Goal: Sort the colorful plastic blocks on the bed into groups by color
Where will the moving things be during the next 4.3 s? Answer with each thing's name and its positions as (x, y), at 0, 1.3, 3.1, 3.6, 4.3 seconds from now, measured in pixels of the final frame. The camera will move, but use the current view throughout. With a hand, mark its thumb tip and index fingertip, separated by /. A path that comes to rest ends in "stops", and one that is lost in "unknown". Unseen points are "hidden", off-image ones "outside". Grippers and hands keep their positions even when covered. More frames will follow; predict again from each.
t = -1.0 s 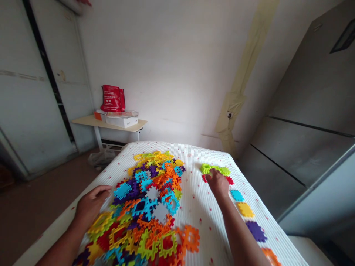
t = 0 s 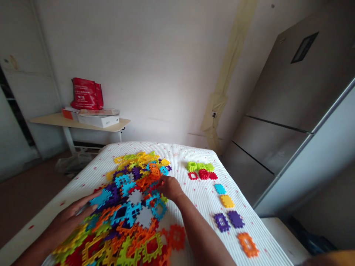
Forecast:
red open-frame block: (157, 185) (179, 194) (193, 175) stops
right hand: (160, 189)/(159, 186) (180, 198)/(179, 193) (194, 179)/(194, 177) (194, 180)/(194, 177) (186, 191)/(185, 190)

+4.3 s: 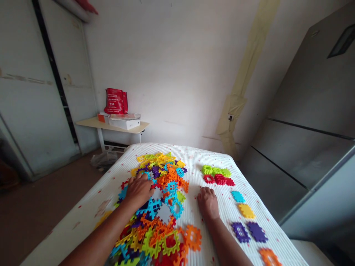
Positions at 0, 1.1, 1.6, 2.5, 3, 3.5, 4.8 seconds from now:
red lattice block: hidden (154, 187) (165, 184) (210, 176) hidden hidden (228, 183)
left hand: (152, 188)/(151, 189) (154, 188)/(154, 190) (162, 187)/(158, 191) (151, 187)/(149, 189) unknown
right hand: (202, 194)/(200, 193) (202, 194)/(200, 192) (190, 191)/(189, 187) (208, 180)/(209, 174) (222, 180)/(224, 180) (220, 179)/(223, 178) (189, 195)/(186, 196)

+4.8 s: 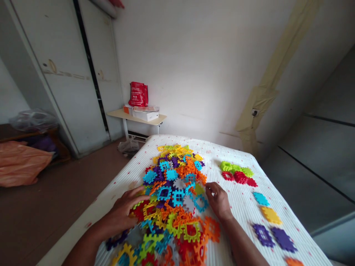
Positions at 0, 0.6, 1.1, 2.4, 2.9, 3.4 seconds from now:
solid red block: (139, 212) (152, 197) (165, 192) (243, 176) hidden hidden
left hand: (138, 218)/(148, 199) (149, 196)/(152, 195) (164, 192)/(168, 191) unknown
right hand: (209, 188)/(204, 188) (206, 188)/(202, 189) (199, 190)/(196, 190) (243, 177)/(247, 176) (241, 177)/(244, 177) (228, 176)/(228, 173)

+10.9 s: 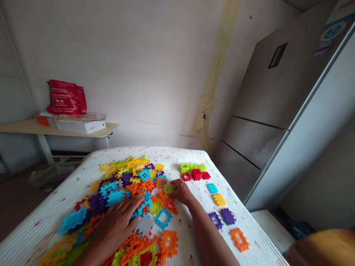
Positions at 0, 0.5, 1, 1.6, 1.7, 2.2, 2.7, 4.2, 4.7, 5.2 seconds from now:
lime green square block: (169, 189) (187, 166) (194, 165) hidden hidden hidden hidden hidden hidden hidden
lime green lattice block: hidden hidden hidden hidden hidden hidden hidden (148, 186) (154, 183) (193, 164)
left hand: (137, 215)/(143, 200) (136, 214)/(143, 200) (137, 215)/(143, 200) (136, 216)/(143, 201) (135, 217)/(143, 201) (120, 174)/(124, 172) (124, 172)/(119, 171) (145, 188)/(140, 191) (146, 187)/(146, 190) (148, 191)/(148, 193)
right hand: (173, 195)/(170, 184) (188, 169)/(191, 166) (194, 166)/(197, 164) (193, 165)/(197, 164) (193, 162)/(195, 160) (169, 185)/(168, 188) (170, 184)/(169, 188) (145, 193)/(150, 184) (153, 189)/(156, 178) (195, 166)/(197, 163)

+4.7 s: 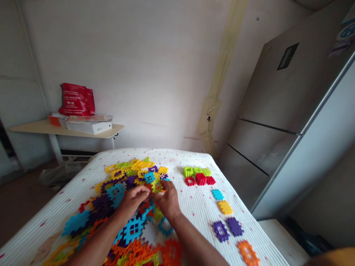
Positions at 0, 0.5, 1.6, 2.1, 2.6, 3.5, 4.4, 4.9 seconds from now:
lime green lattice block: (158, 187) (197, 168) stops
lime green toothed block: (146, 160) (146, 160) (146, 160) (146, 160) (146, 160) hidden (149, 170) (149, 173)
left hand: (149, 191)/(149, 194) (152, 196)/(152, 198) (130, 161)/(127, 159) (129, 168)/(126, 165) (132, 168)/(130, 164) (147, 158)/(143, 154) (151, 171)/(149, 170) (153, 176)/(152, 176)
right hand: (156, 193)/(159, 182) (200, 170)/(201, 167) (173, 190)/(170, 192) stops

